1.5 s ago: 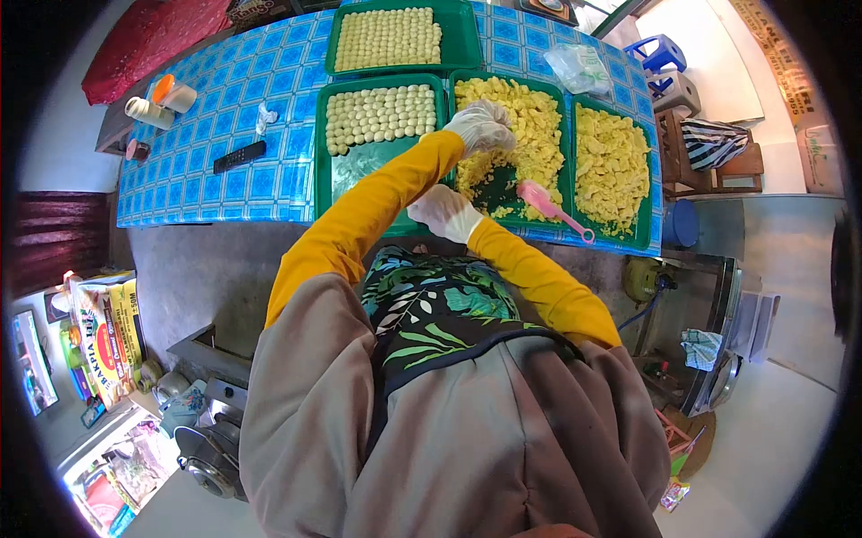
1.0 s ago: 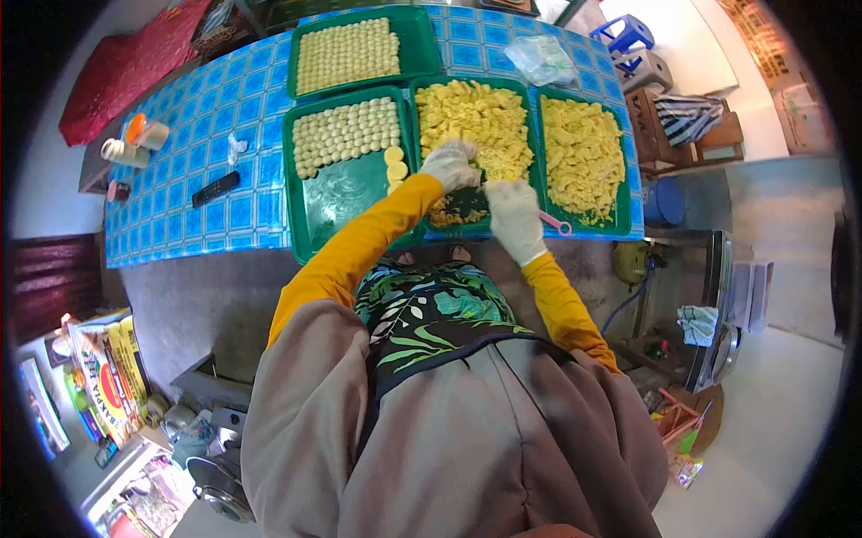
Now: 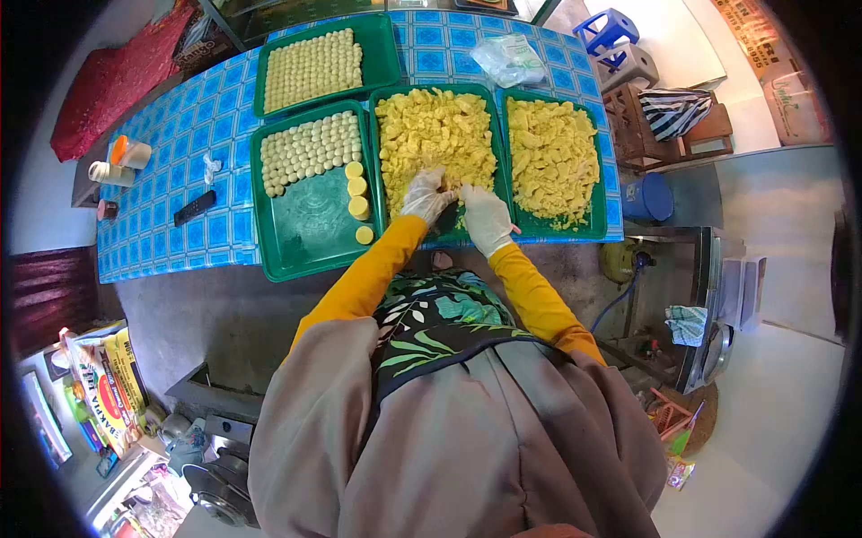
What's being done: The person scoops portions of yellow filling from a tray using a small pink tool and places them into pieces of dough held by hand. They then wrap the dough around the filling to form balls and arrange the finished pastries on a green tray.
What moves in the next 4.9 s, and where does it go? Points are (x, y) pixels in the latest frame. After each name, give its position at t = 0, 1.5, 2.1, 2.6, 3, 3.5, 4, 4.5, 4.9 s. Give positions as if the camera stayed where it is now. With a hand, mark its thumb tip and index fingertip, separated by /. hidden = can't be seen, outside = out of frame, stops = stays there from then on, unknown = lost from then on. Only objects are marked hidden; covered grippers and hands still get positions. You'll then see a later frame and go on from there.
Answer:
pink plastic scoop: (466, 198) (467, 178) (448, 201) (464, 199) (447, 192) (457, 201) (447, 194) (472, 209) (491, 221)
left hand: (456, 192)/(445, 176) (441, 177)/(433, 170) (443, 188)/(432, 165) (447, 198)/(443, 184) (445, 194)/(436, 169) (444, 192)/(433, 171) (449, 196)/(431, 172) (443, 193)/(448, 182) (444, 205)/(429, 193)
right hand: (472, 201)/(469, 191) (478, 183)/(477, 153) (453, 196)/(450, 187) (468, 194)/(466, 180) (457, 195)/(449, 179) (461, 199)/(455, 186) (461, 203)/(454, 177) (480, 208)/(472, 186) (435, 198)/(442, 195)

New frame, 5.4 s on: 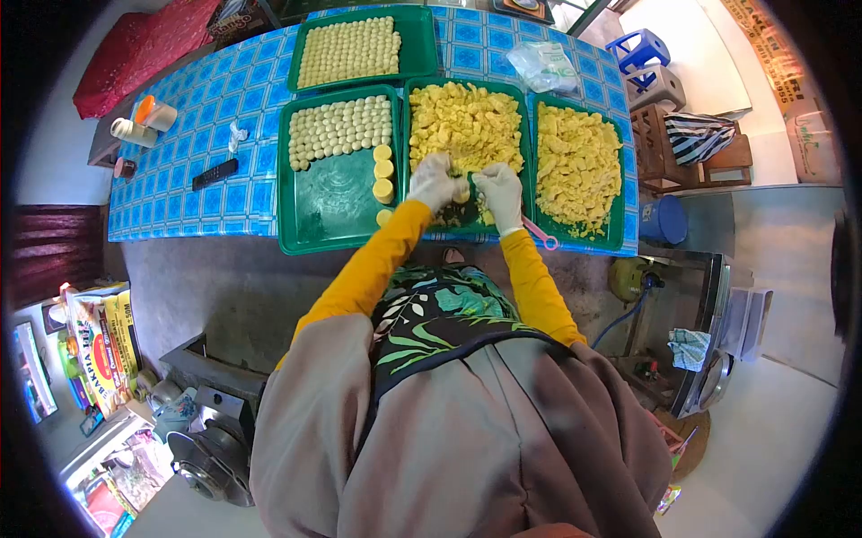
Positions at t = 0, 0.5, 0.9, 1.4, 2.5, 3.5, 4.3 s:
pink plastic scoop: (535, 229) (535, 229) (535, 229) (535, 229) (508, 202) (472, 175) (474, 170)
round yellow filling disc: (461, 192) (440, 197) hidden hidden (386, 211) stops
left hand: (465, 181)/(448, 166) (456, 141)/(440, 127) (449, 144)/(437, 127) (451, 153)/(441, 134) (477, 193)/(472, 181) (470, 171)/(457, 164) (478, 189)/(461, 165)
right hand: (470, 177)/(480, 173) (438, 197)/(441, 181) (374, 222)/(362, 214) (378, 223)/(377, 220) (514, 197)/(514, 194) (484, 191)/(480, 168) (484, 184)/(481, 166)

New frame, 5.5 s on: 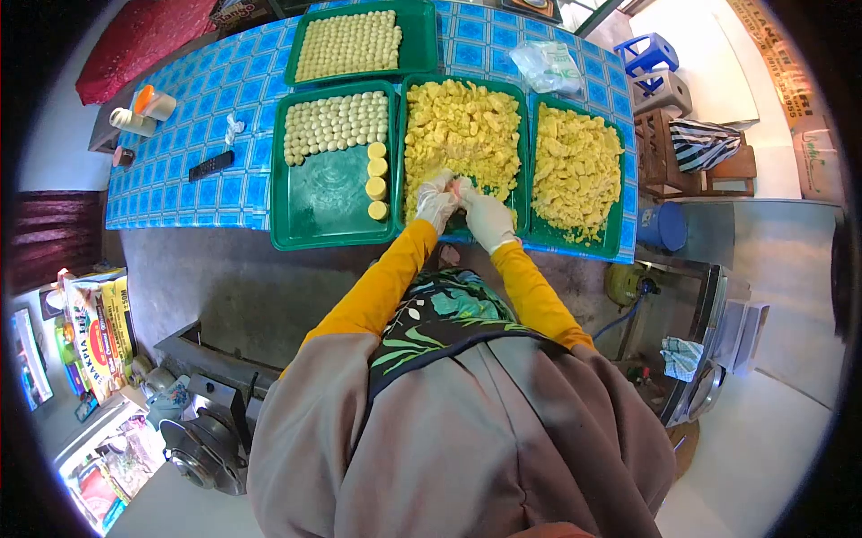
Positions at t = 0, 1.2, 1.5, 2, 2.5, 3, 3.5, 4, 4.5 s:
pink plastic scoop: (455, 190) (452, 191) (532, 218) (510, 201) stops
round yellow filling disc: hidden hidden hidden hidden (452, 190) (393, 212) (368, 208) hidden hidden
left hand: (459, 187)/(453, 168) (453, 189)/(444, 170) (453, 192)/(452, 176) (460, 200)/(453, 183) (462, 160)/(446, 144) (452, 139)/(443, 131) (444, 145)/(438, 127) (446, 134)/(438, 126) (435, 120)/(429, 104)
right hand: (468, 201)/(462, 191) (461, 201)/(458, 187) (489, 204)/(481, 193) (457, 185)/(461, 185) (449, 184)/(463, 175) (390, 221)/(391, 202) (370, 215)/(373, 197) (363, 230)/(359, 218) (367, 222)/(370, 216)

